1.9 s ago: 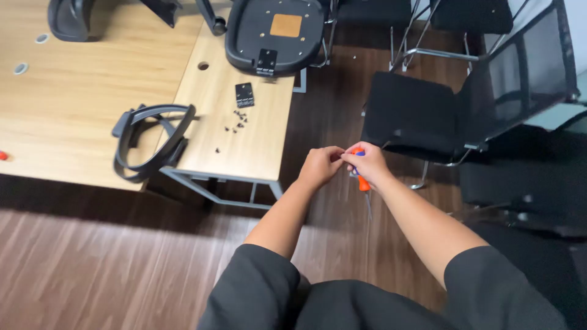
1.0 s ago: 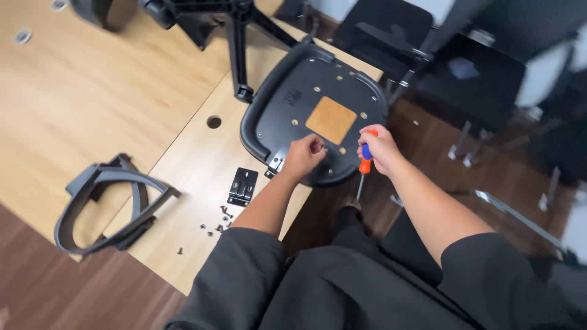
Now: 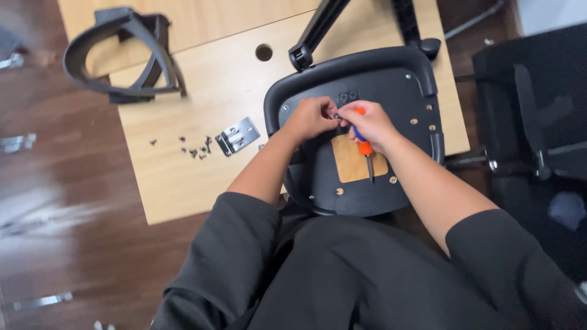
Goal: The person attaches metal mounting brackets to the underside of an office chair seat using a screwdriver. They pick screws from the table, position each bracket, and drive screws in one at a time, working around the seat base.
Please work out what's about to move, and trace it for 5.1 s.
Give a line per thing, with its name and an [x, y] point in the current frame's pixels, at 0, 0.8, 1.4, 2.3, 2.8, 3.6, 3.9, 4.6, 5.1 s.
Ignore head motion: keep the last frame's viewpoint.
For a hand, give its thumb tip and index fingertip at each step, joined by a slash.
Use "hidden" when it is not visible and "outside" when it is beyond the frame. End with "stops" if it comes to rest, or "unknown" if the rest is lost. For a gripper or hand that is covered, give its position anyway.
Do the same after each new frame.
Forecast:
orange and blue screwdriver: [364, 145] [360, 132] [375, 131] [419, 132] [447, 135] [446, 148] [445, 148] [449, 138] [416, 148]
black metal mounting bracket: [237, 137] [239, 126] [262, 118] [362, 104] [405, 115] [411, 126] [410, 128] [408, 128] [387, 131]
small black screw: [337, 116] [328, 114] [353, 106] [401, 100] [430, 105] hidden hidden hidden [386, 135]
left hand: [336, 121]/[332, 114] [266, 121]/[256, 108] [265, 136]/[253, 116] [370, 96]/[367, 84] [408, 105]/[397, 87] [395, 137]/[386, 112] [395, 147]/[394, 116] [387, 148]/[388, 117] [384, 148]/[385, 117]
right hand: [341, 111]/[340, 113] [332, 110]/[332, 112] [359, 100]/[356, 104] [413, 93]/[408, 97] [433, 99]/[430, 107] [419, 121]/[419, 127] [415, 124]/[416, 129] [425, 113]/[427, 114] [389, 132]/[387, 131]

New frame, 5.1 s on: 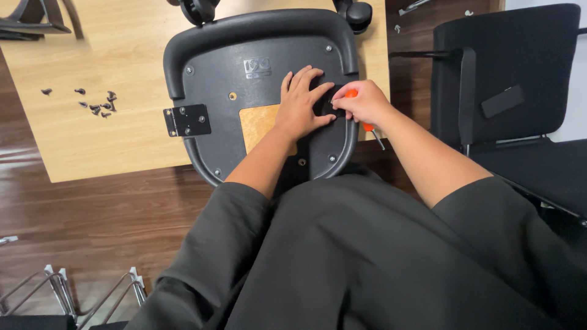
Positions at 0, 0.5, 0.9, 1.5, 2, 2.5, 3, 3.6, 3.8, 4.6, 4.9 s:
orange and blue screwdriver: [365, 121] [347, 94] [347, 99] [343, 104] [338, 108] [345, 95] [362, 89] [363, 91] [362, 90] [345, 97] [348, 98]
black metal mounting bracket: [332, 103] [328, 104] [328, 105] [328, 106] [329, 104] [328, 104] [347, 102] [347, 103] [347, 103] [340, 105] [342, 105]
right hand: [337, 103]/[336, 102] [331, 102]/[332, 100] [332, 103]/[334, 97] [331, 105]/[334, 99] [328, 108]/[335, 98] [336, 101]/[342, 87] [369, 72]/[382, 63] [375, 73]/[386, 67] [374, 72]/[387, 66] [346, 103]/[350, 84] [348, 96]/[367, 87]

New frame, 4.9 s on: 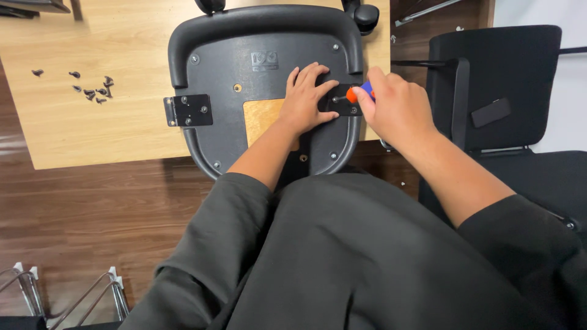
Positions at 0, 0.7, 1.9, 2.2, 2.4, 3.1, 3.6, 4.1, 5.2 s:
orange and blue screwdriver: [356, 93] [359, 93] [355, 94] [354, 93] [352, 94] [348, 91] [349, 82] [349, 86] [350, 91]
right hand: [356, 91]/[375, 83] [362, 90]/[383, 83] [355, 96]/[362, 76] [356, 96]/[359, 75] [356, 102]/[358, 74] [355, 94]/[353, 64] [354, 72]/[356, 52] [348, 75]/[365, 62] [353, 95]/[365, 75]

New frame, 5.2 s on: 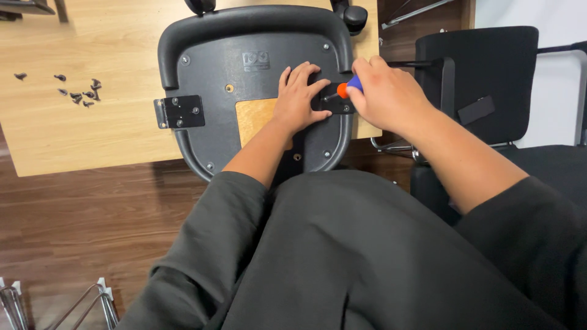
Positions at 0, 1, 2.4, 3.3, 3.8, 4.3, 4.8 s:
orange and blue screwdriver: [346, 89] [348, 87] [380, 69] [371, 56] [371, 77] [366, 81] [354, 86]
black metal mounting bracket: [340, 102] [343, 100] [348, 93] [354, 94] [351, 96] [352, 97] [343, 100]
small black screw: [326, 99] [326, 99] hidden hidden hidden [338, 93] [335, 94]
left hand: [327, 117]/[327, 84] [327, 117]/[328, 84] [334, 118]/[334, 79] [336, 117]/[339, 81] stops
right hand: [349, 93]/[361, 73] [349, 88]/[362, 62] [383, 51]/[405, 53] [369, 36]/[388, 26] [370, 89]/[376, 69] [373, 81]/[379, 67] [358, 100]/[360, 77]

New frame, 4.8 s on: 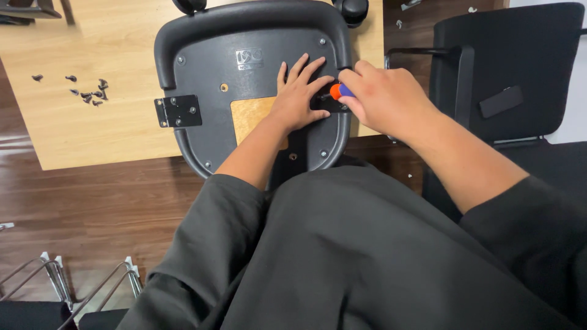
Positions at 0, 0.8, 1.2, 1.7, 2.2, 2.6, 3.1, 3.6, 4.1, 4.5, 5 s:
orange and blue screwdriver: [338, 91] [305, 81] [182, 89] [143, 91] [161, 85] [238, 65] [383, 72] [403, 67] [383, 67] [375, 73] [378, 72]
black metal mounting bracket: [334, 103] [353, 99] stops
small black screw: [322, 98] [307, 103] [307, 103] [307, 103] [307, 103] hidden hidden hidden hidden hidden hidden
small black screw: hidden hidden hidden hidden hidden [201, 54] [340, 84] [351, 82] stops
left hand: [326, 119]/[331, 80] [290, 96]/[289, 70] [129, 86]/[125, 79] [113, 94]/[106, 91] [117, 80]/[115, 75] [204, 61]/[202, 52] [339, 91]/[339, 82] [348, 87]/[348, 79] [348, 88]/[348, 78] [347, 88]/[347, 78] [346, 106]/[346, 77]
right hand: [343, 104]/[345, 81] [301, 86]/[314, 63] [174, 77]/[185, 67] [134, 72]/[148, 69] [154, 62]/[167, 63] [247, 37]/[253, 40] [413, 49]/[417, 54] [423, 43]/[430, 45] [388, 56]/[402, 50] [377, 88]/[379, 65] [384, 77]/[393, 57]

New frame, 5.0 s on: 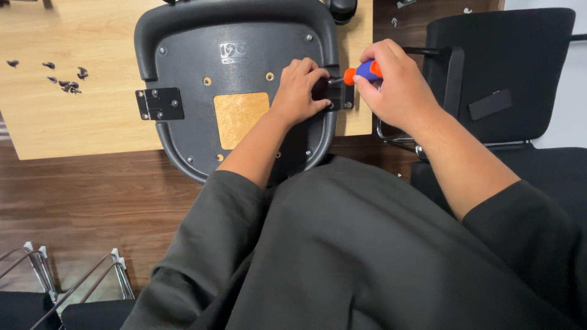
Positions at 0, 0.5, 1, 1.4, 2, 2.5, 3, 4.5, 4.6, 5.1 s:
orange and blue screwdriver: [353, 75] [357, 76] [356, 79] [353, 78] [352, 78] [354, 75] [341, 85] [345, 85] [342, 85] [338, 84]
left hand: [328, 105]/[327, 78] [330, 103]/[329, 80] [334, 91]/[333, 84] [334, 91]/[335, 84] [333, 98]/[331, 78] [327, 101]/[323, 77] [329, 92]/[329, 85] stops
right hand: [359, 80]/[366, 61] [360, 83]/[370, 63] [361, 85]/[368, 65] [351, 81]/[366, 59] [354, 82]/[366, 62] [357, 72]/[372, 56] [339, 83]/[362, 75] [348, 89]/[363, 70] [342, 91]/[362, 77] [336, 94]/[349, 72]

